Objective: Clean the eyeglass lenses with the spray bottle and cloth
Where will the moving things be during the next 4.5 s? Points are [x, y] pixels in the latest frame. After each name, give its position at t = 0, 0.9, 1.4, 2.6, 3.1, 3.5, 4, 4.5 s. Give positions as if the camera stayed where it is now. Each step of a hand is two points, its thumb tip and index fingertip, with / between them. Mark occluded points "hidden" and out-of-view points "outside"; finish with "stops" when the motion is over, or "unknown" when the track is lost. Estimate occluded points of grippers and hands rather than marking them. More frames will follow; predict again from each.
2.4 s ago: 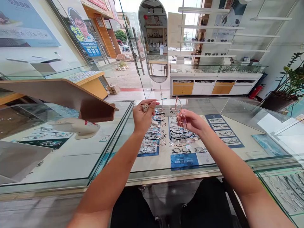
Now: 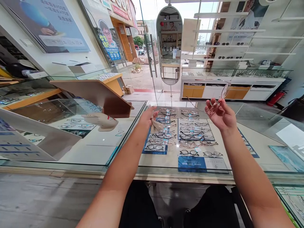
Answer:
thin metal-framed eyeglasses: [216, 101] [211, 100] [195, 108] [192, 109] [198, 107] stops
small white spray bottle: [149, 108] [167, 104] [171, 112] [181, 122] [147, 101] [147, 107] [149, 107] hidden
beige cleaning cloth: [155, 124] [169, 124] [171, 124] [175, 122] [147, 119] [146, 112] [149, 113] [146, 107]
left hand: [158, 106]/[155, 107] [172, 102]/[170, 109] [174, 106]/[173, 115] [187, 120]/[179, 125] [153, 100]/[148, 103] [153, 109]/[149, 109] [155, 111]/[151, 111] [143, 95]/[138, 93]
right hand: [221, 99]/[221, 102] [213, 104]/[212, 107] [194, 114]/[195, 117] [194, 112]/[193, 116] [201, 108]/[199, 110] stops

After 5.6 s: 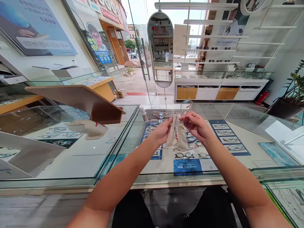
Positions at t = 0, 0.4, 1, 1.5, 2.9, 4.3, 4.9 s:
thin metal-framed eyeglasses: [185, 110] [192, 108] [193, 108] [190, 110] [183, 111] stops
beige cleaning cloth: [176, 134] [180, 127] [180, 126] [183, 129] [180, 126] [175, 126] [173, 129]
left hand: [175, 115]/[181, 119] [178, 118]/[181, 115] [177, 115]/[180, 117] [183, 121]/[182, 123] [189, 126]/[185, 124] [185, 126]/[185, 121] [179, 117]/[180, 122]
right hand: [187, 116]/[187, 118] [195, 109]/[193, 112] [194, 109]/[192, 111] [189, 111]/[189, 113] [183, 116]/[185, 120] [182, 118]/[182, 119] [181, 119]/[179, 120]

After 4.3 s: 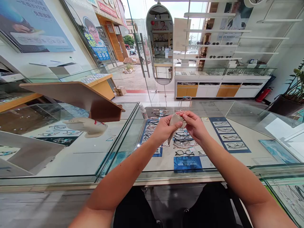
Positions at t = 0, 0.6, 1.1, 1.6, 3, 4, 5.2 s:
thin metal-framed eyeglasses: [184, 109] [184, 110] [184, 108] [177, 120] [178, 125] [177, 126] [181, 124]
beige cleaning cloth: [175, 124] [173, 127] [174, 124] [171, 124] [172, 127] [171, 129] [174, 127]
left hand: [186, 124]/[185, 118] [179, 115]/[180, 120] [173, 111]/[178, 117] [171, 109]/[175, 116] [175, 111]/[174, 119] [175, 112]/[173, 122] [174, 113]/[176, 120]
right hand: [182, 115]/[182, 117] [181, 116]/[179, 118] [187, 111]/[187, 115] [177, 122]/[179, 125] [175, 125]/[179, 129] [176, 128]/[177, 130] [179, 125]/[181, 128]

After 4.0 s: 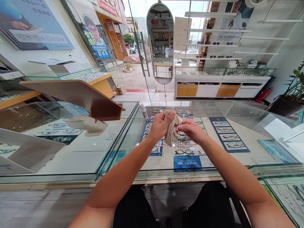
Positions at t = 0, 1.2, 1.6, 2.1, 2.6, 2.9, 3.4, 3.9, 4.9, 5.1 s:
thin metal-framed eyeglasses: [178, 125] [182, 123] [181, 125] [181, 119] [186, 113] [184, 113] [184, 118] [181, 115] [178, 52] [177, 55]
beige cleaning cloth: [172, 128] [174, 126] [174, 122] [174, 123] [167, 119] [159, 113] [160, 115] [164, 115] [138, 72] [140, 74]
left hand: [176, 111]/[174, 121] [175, 112]/[177, 119] [182, 121]/[178, 116] [168, 106]/[171, 115] [163, 101]/[165, 108] [168, 106]/[163, 115] [183, 124]/[177, 107] [181, 119]/[172, 106] [168, 68]/[142, 49] [167, 71]/[146, 51]
right hand: [176, 128]/[177, 129] [180, 124]/[182, 127] [180, 124]/[180, 126] [182, 121]/[183, 125] [188, 114]/[189, 118] [188, 115]/[189, 119] [187, 120]/[188, 124] [191, 111]/[188, 115] [197, 75]/[215, 45] [198, 75]/[213, 51]

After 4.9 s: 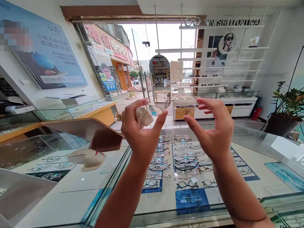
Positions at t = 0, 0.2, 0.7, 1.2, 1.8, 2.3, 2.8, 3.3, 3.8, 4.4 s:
left hand: [166, 111]/[148, 103] [165, 112]/[150, 102] [165, 113]/[151, 102] [164, 112]/[154, 102] [167, 113]/[154, 105] [169, 114]/[154, 106] [169, 116]/[153, 103] [163, 113]/[148, 103] [162, 111]/[149, 101] [166, 113]/[151, 102]
right hand: [186, 116]/[194, 100] [187, 116]/[195, 101] [189, 117]/[193, 103] [189, 116]/[193, 102] [189, 115]/[192, 103] [186, 117]/[187, 108] [186, 117]/[188, 107] [207, 103]/[202, 114] [191, 112]/[199, 104] [185, 115]/[190, 104]

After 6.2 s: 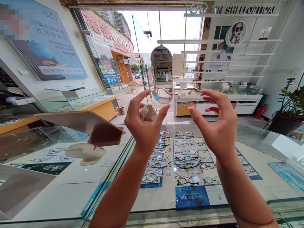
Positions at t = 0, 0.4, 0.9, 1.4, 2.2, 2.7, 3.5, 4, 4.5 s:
thin metal-framed eyeglasses: [176, 98] [176, 97] [178, 99] [179, 100] [178, 101] [183, 100] [187, 105] [187, 135] [185, 143]
beige cleaning cloth: [148, 113] [150, 114] [151, 113] [150, 113] [149, 114] [165, 134] [171, 149] [150, 134] [155, 136]
left hand: [168, 104]/[151, 91] [168, 109]/[149, 91] [169, 107]/[154, 92] [174, 109]/[154, 94] [171, 107]/[152, 97] [172, 105]/[172, 108] [180, 110]/[181, 123] [156, 130]/[154, 134] [161, 133]/[158, 138]
right hand: [193, 110]/[198, 91] [206, 100]/[201, 94] [206, 99]/[201, 98] [207, 100]/[202, 98] [214, 97]/[203, 98] [187, 112]/[186, 110] [190, 119]/[188, 121] [187, 138]/[186, 140] [189, 144]/[186, 148]

